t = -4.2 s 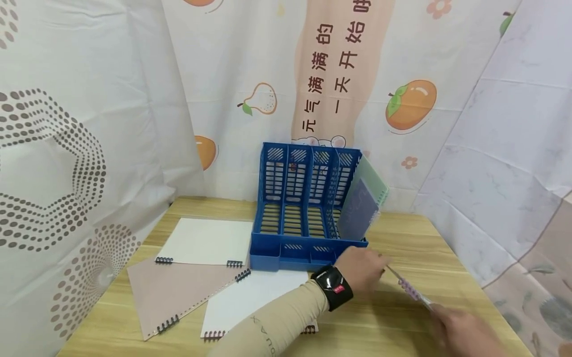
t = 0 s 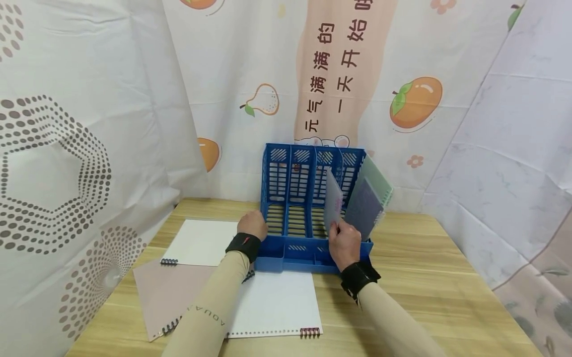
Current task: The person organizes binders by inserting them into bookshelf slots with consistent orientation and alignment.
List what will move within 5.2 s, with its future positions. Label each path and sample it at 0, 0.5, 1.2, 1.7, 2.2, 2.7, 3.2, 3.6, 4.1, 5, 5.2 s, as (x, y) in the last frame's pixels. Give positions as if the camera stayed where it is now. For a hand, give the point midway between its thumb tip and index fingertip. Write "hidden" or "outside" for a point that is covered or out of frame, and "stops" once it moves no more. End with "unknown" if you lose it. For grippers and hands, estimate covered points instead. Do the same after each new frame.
small purple-ringed notebook with lettered cover: (333, 199) (341, 205) (338, 209) stops
left hand: (268, 226) (267, 227) (267, 227) (267, 227) (266, 228) (264, 222) (254, 226) (241, 237) (216, 250) (206, 267) (204, 268)
right hand: (340, 229) (348, 227) (351, 226) (354, 224) (360, 225) (340, 230) (296, 235) (269, 243) (239, 251) (218, 268) (219, 269)

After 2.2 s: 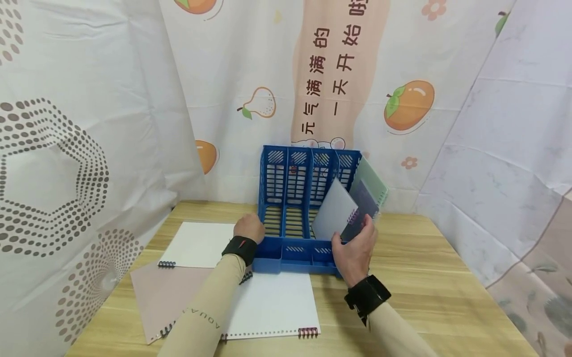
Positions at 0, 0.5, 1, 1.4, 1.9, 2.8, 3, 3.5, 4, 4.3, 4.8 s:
cream notebook with black rings: (199, 245) (199, 245) (199, 245) (199, 245) (199, 245) (212, 244) (210, 245) (206, 247) (205, 247) (207, 245) (208, 237)
left hand: (264, 229) (262, 223) (252, 227) (239, 238) (214, 251) (204, 269) (202, 270) (201, 276) (199, 277) (186, 270) (187, 248)
right hand: (356, 225) (337, 230) (294, 236) (267, 244) (237, 253) (216, 270) (217, 271) (222, 270) (219, 277) (219, 274) (219, 262)

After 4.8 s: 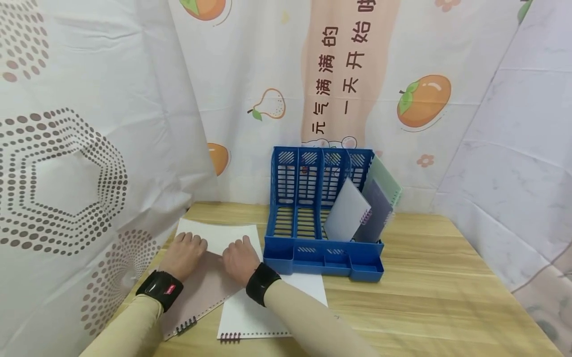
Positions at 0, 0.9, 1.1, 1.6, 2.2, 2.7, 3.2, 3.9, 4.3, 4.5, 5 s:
cream notebook with black rings: (218, 238) (225, 209) (229, 197) (258, 184) (285, 170) (310, 154) (343, 141) (355, 161) (344, 183) (338, 187) (339, 196)
left hand: (201, 248) (223, 199) (228, 195) (238, 208) (267, 221) (271, 238) stops
right hand: (232, 262) (246, 236) (250, 233) (274, 219) (295, 209) (315, 202) (342, 192) (357, 204) (350, 214) (346, 220) (345, 227)

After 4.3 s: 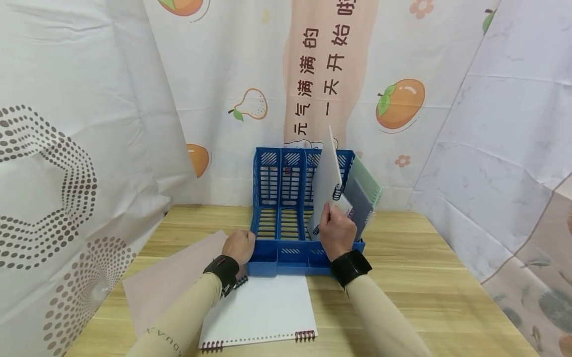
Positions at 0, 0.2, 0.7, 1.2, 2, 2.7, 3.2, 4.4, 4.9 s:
cream notebook with black rings: (326, 183) (321, 188) (322, 197) (326, 198) (329, 201) stops
left hand: (253, 240) (253, 241) (252, 241) (253, 241) (253, 241) (253, 241) (250, 234) (205, 304) (201, 304)
right hand: (332, 214) (329, 220) (328, 228) (328, 231) (335, 236) (315, 238) (277, 248) (214, 293) (208, 301)

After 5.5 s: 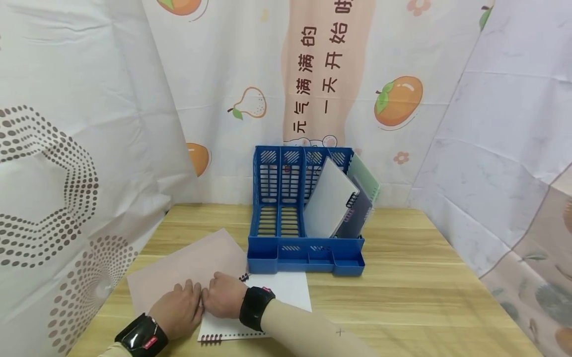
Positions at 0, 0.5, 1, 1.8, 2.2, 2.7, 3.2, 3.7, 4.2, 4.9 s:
pink notebook with black rings: (188, 272) (187, 271) (187, 265) (180, 220) (221, 197) (259, 168) (286, 154) (312, 146) (323, 145) (303, 180)
left hand: (203, 300) (184, 311) (181, 295) (183, 227) (193, 207) (222, 220) (249, 223) (257, 224) (254, 234) (256, 235)
right hand: (213, 301) (214, 300) (210, 298) (222, 253) (241, 230) (273, 210) (296, 201) (314, 194) (324, 194) (311, 214)

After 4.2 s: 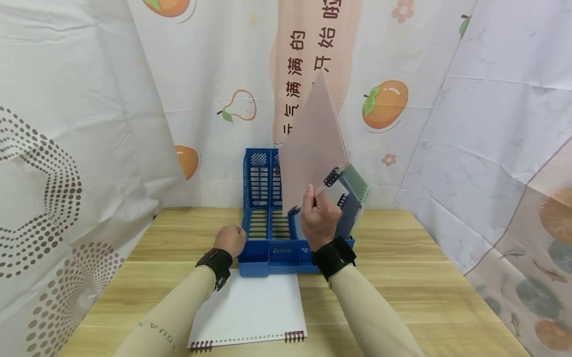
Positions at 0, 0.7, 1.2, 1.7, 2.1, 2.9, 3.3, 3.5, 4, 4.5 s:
pink notebook with black rings: (313, 147) (294, 182) (291, 187) (293, 190) stops
left hand: (245, 238) (247, 238) (247, 239) (247, 238) (247, 238) (246, 238) (246, 237) (249, 237) (237, 237) (246, 290)
right hand: (314, 196) (301, 216) (299, 222) (300, 227) (302, 228) (302, 226) (303, 229) (300, 236) (284, 266) (275, 312)

